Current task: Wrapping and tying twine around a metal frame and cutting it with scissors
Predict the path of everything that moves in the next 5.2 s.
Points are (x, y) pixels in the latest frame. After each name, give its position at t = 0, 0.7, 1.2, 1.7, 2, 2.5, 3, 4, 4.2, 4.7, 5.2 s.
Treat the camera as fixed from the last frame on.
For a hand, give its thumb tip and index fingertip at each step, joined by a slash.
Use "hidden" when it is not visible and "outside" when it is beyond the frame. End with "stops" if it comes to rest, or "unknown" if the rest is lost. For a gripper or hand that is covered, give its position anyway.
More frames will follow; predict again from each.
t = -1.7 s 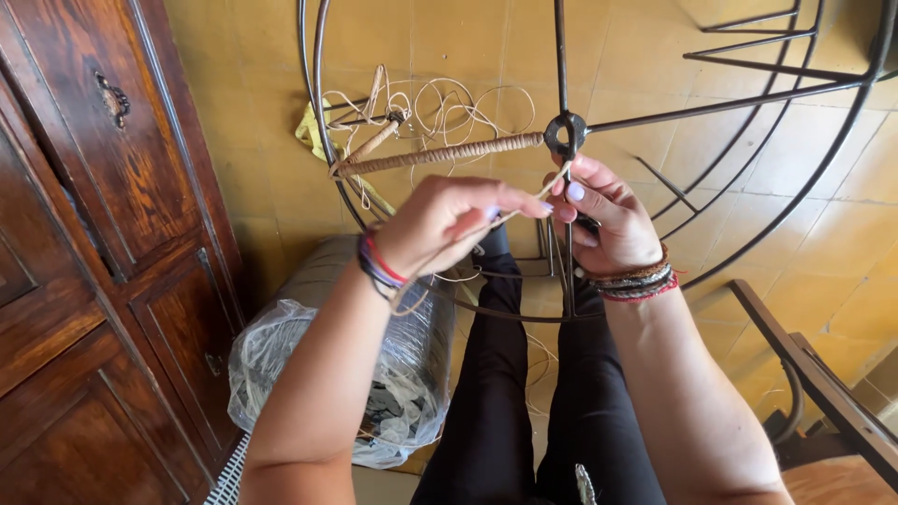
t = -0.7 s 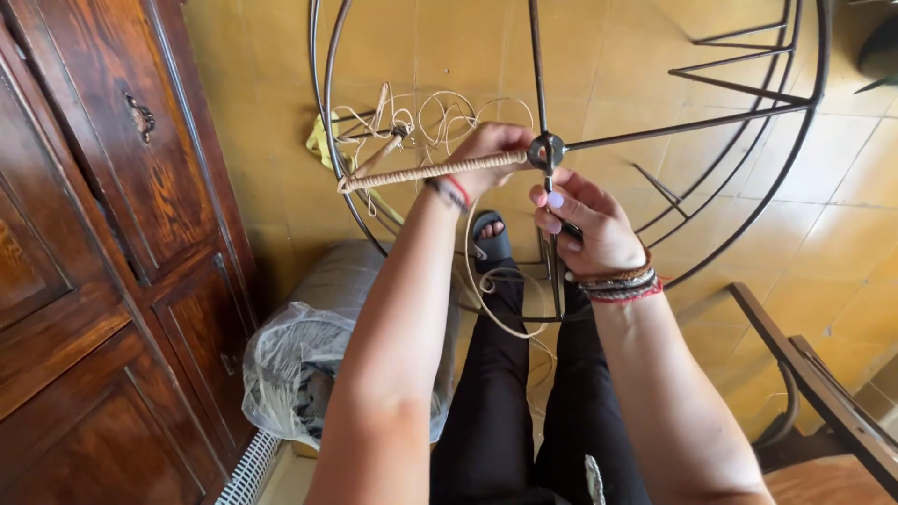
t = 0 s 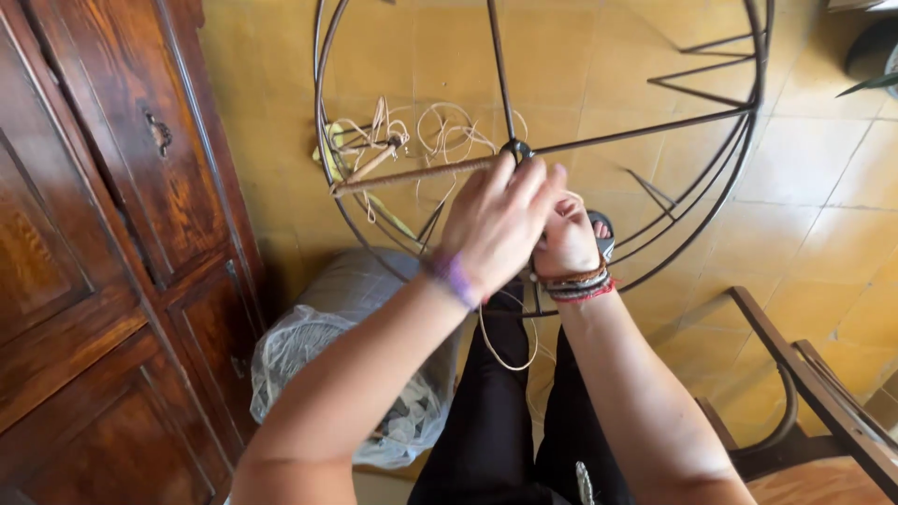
beige twine strand: (497, 356) (488, 326) (469, 327) (478, 314) (483, 314) (498, 310) (520, 342) (563, 428) (523, 456) (633, 456) (585, 403)
left hand: (543, 192)/(553, 175) (494, 198)/(499, 187) (511, 173)/(508, 152) (506, 174)/(505, 182) (473, 194)/(472, 200) (546, 166)/(543, 175) (538, 218)/(531, 223) outside outside (573, 241)/(518, 203) (517, 206)/(515, 211)
right hand: (526, 202)/(522, 200) (524, 194)/(518, 179) (519, 195)/(514, 184) (525, 196)/(520, 183) (525, 199)/(520, 184) (526, 198)/(518, 185) (527, 203)/(520, 187) (522, 197)/(518, 181) (520, 199)/(516, 180) (525, 192)/(518, 177) (525, 199)/(521, 187)

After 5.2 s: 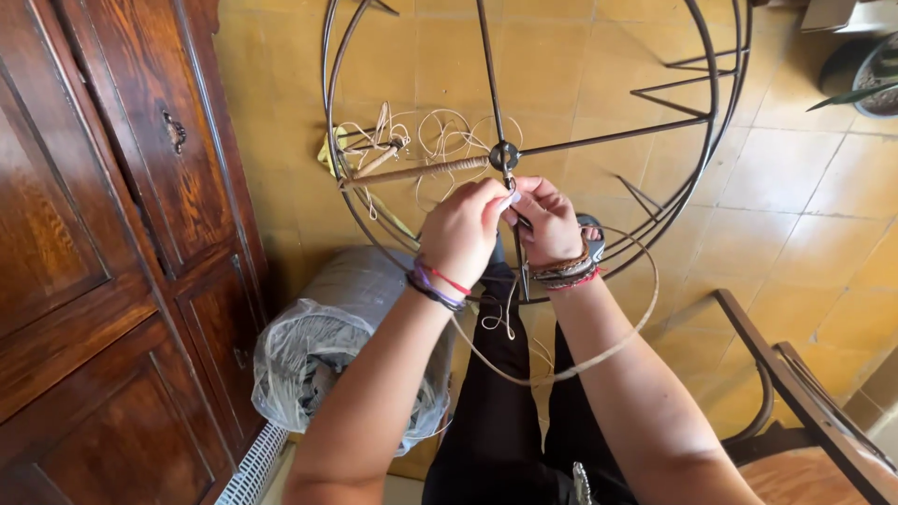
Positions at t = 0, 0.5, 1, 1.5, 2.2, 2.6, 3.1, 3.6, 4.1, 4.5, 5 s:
beige twine strand: (561, 376) (553, 354) (576, 339) (527, 302) (557, 320) (523, 231) (499, 224) (518, 249) (517, 252) (525, 268) (526, 260)
black binder clip: (523, 222) (528, 224) (529, 224) (528, 225) hidden hidden hidden (648, 286) hidden hidden hidden
left hand: (504, 199)/(502, 204) (515, 189)/(513, 190) (477, 178)/(482, 186) (546, 176)/(562, 165) (534, 184)/(536, 178) (546, 183)/(540, 186) (467, 208)/(448, 233) (467, 216)/(434, 237) (478, 201)/(480, 192) (532, 187)/(536, 199) (511, 193)/(532, 191)
right hand: (512, 195)/(509, 184) (515, 196)/(512, 183) (513, 197)/(513, 188) (515, 195)/(516, 186) (518, 198)/(513, 199) (520, 199)/(512, 196) (533, 249)/(519, 236) (606, 296)/(618, 305) (568, 237)/(558, 227) (516, 180)/(508, 181) (552, 179)/(568, 192)

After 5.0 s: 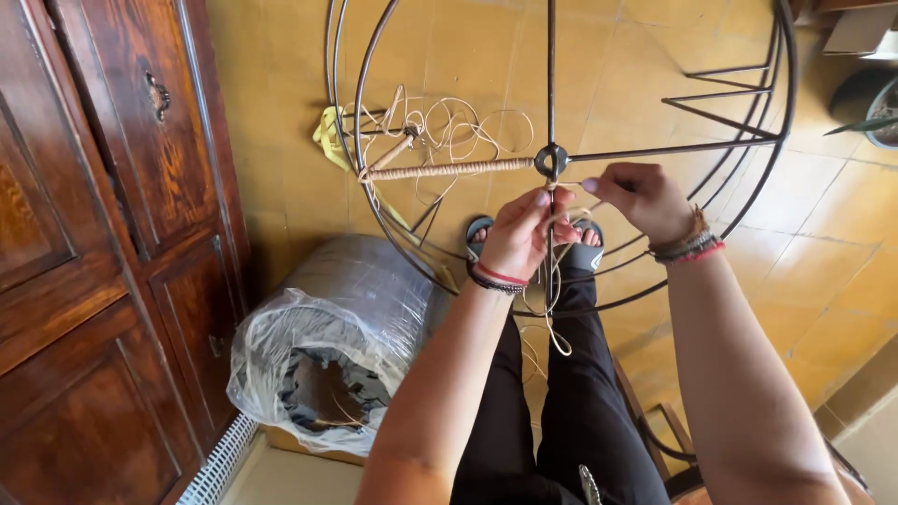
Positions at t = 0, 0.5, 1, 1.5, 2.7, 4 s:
beige twine strand: (551, 267) (553, 268) (558, 264) (557, 284) (551, 271) (552, 277)
left hand: (545, 194)/(566, 194) (547, 193)/(560, 191) (547, 193)/(565, 198) (541, 261)/(520, 232) (519, 213)/(521, 223) (514, 218)/(566, 228)
right hand: (585, 183)/(600, 197) (563, 169)/(585, 190) (581, 177)/(608, 205) (642, 272)/(627, 283) (538, 190)/(537, 186) (567, 357)/(557, 361)

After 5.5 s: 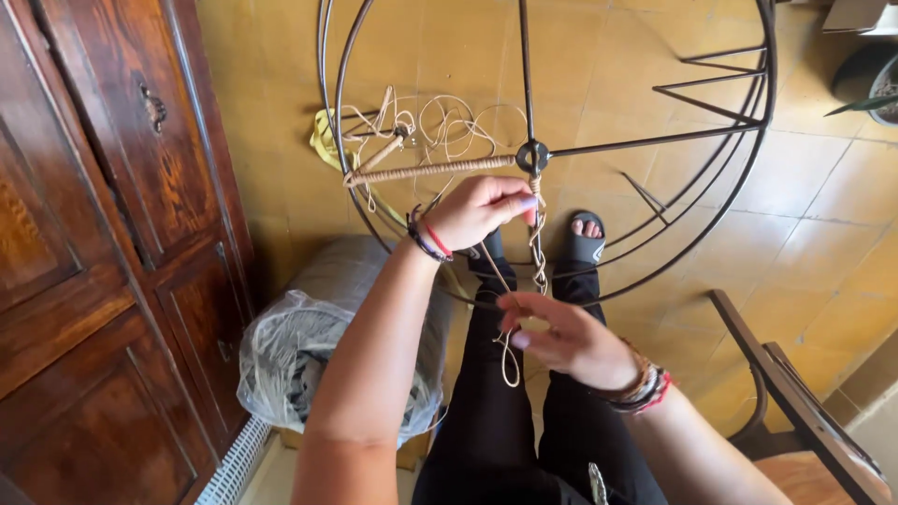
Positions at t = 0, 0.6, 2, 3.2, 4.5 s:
beige twine strand: (539, 267) (537, 263) (539, 260) (521, 301) (536, 267)
black binder clip: hidden hidden (556, 227) hidden (557, 192)
left hand: (539, 194)/(539, 216) (541, 193)/(537, 208) (526, 198)/(526, 221) (556, 213)/(531, 221) (519, 196)/(516, 213)
right hand: (516, 338)/(500, 310) (540, 193)/(531, 182) (540, 201)/(527, 206) (528, 256)/(535, 252) (569, 193)/(572, 196)

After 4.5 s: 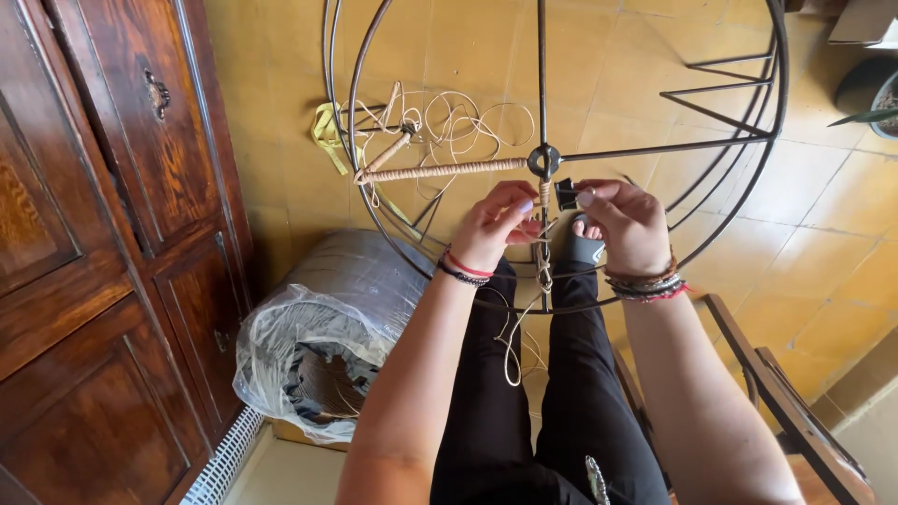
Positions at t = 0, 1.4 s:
beige twine strand: (543, 267) (537, 284)
black binder clip: (567, 194) (548, 190)
left hand: (528, 195)/(525, 212) (487, 307)/(483, 341)
right hand: (579, 195)/(581, 197) (572, 316)/(569, 307)

